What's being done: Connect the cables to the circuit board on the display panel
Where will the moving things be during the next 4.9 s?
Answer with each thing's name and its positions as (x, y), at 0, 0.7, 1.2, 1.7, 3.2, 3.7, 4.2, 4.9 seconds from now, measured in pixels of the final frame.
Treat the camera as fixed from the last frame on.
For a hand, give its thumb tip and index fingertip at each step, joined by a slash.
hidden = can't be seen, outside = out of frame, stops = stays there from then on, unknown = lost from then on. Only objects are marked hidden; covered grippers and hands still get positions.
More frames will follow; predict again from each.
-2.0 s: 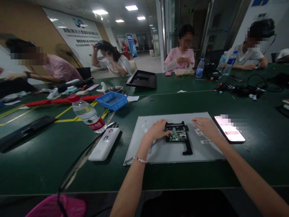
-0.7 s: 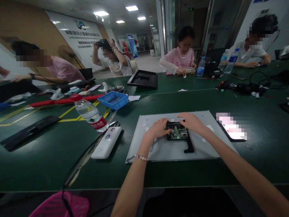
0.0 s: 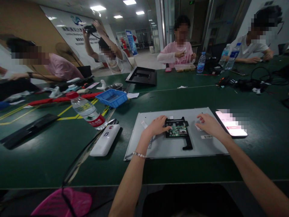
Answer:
small white tape piece: (198, 127) (198, 125) (199, 126) (200, 125) (188, 125) (189, 127) stops
left hand: (170, 127)/(169, 119) (170, 127)/(169, 119) (170, 127)/(169, 118) (170, 127)/(168, 118) (186, 129)/(188, 129) (185, 131)/(188, 132) (169, 124)/(173, 120) (146, 128)/(149, 123)
right hand: (197, 124)/(197, 118) (197, 124)/(196, 121) (200, 126)/(199, 126) (200, 125)/(200, 124) (191, 129)/(188, 129) (191, 129)/(188, 129) (191, 128)/(189, 127) (193, 124)/(189, 125)

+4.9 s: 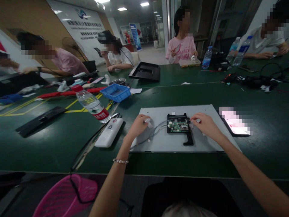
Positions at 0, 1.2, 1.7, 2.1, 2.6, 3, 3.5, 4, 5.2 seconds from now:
long silver tape strip: (149, 122) (153, 128) (153, 130) (152, 130) (153, 131) (154, 130) (155, 131) (157, 133) (156, 135)
left hand: (147, 123)/(151, 118) (154, 129)/(156, 128) (153, 129)/(153, 128) (152, 129)/(152, 128) (152, 128)/(152, 128) (150, 127)/(153, 125) (154, 132)/(154, 132) (156, 133)/(155, 131) (158, 136)/(153, 131)
right hand: (194, 121)/(190, 121) (160, 144)/(153, 136) (157, 141)/(152, 137) (158, 140)/(153, 138) (159, 140)/(156, 140) (159, 141)/(155, 139) (159, 141)/(155, 139) (161, 144)/(157, 141) (198, 124)/(195, 119)

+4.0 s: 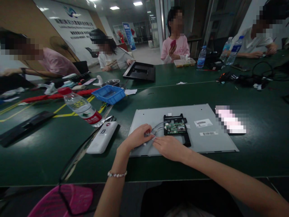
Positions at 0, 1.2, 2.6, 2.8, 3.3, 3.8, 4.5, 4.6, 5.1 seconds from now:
long silver tape strip: (153, 136) (153, 138) (154, 138) (154, 138) (152, 136) (152, 133) (141, 126) (141, 126) (143, 124)
small white tape piece: (188, 126) (188, 126) (188, 128) (189, 129) (201, 133) hidden hidden hidden hidden
left hand: (153, 136)/(151, 134) (154, 139)/(149, 134) (154, 138)/(149, 135) (154, 138)/(150, 134) (151, 133)/(149, 132) (147, 129)/(147, 129) (137, 125)/(137, 126) (137, 125)/(137, 125) (145, 122)/(147, 118)
right hand: (158, 147)/(153, 145) (195, 125)/(192, 119) (190, 131)/(188, 130) (191, 130)/(190, 129) (199, 123)/(197, 117) (167, 121)/(163, 112) (171, 119)/(168, 117) (173, 118)/(169, 117) (173, 116)/(171, 116)

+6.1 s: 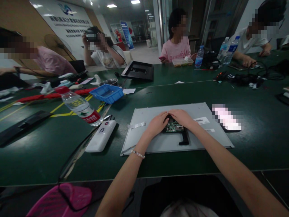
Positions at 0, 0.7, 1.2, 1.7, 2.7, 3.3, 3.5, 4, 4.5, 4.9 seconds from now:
small white tape piece: (168, 112) (170, 112) (181, 110) (178, 109) hidden hidden hidden hidden hidden (180, 110)
right hand: (171, 115)/(168, 114) (173, 113)/(169, 111) (183, 109)/(180, 110) (179, 109)/(176, 109) (176, 117)/(172, 117) (174, 116)/(173, 117) (174, 114)/(172, 114) (174, 115)/(173, 116) (173, 117)/(174, 117) (182, 111)/(180, 111)

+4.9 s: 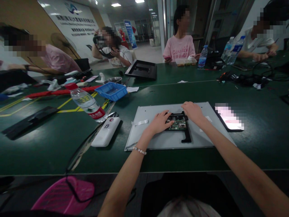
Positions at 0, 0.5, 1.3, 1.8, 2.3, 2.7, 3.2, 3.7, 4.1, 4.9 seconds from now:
left hand: (173, 121)/(172, 113) (173, 121)/(172, 113) (173, 121)/(172, 113) (173, 120)/(171, 109) (188, 114)/(187, 106) (188, 114)/(188, 114) (192, 115)/(191, 115) (191, 113)/(189, 112) (188, 110)/(188, 109) unknown
right hand: (184, 109)/(182, 110) (191, 119)/(190, 112) (196, 124)/(191, 121) (197, 124)/(193, 122) (197, 124)/(192, 123) (198, 124)/(192, 123) (198, 124)/(193, 123) (197, 126)/(195, 122) (196, 125)/(193, 123) (196, 125)/(192, 122)

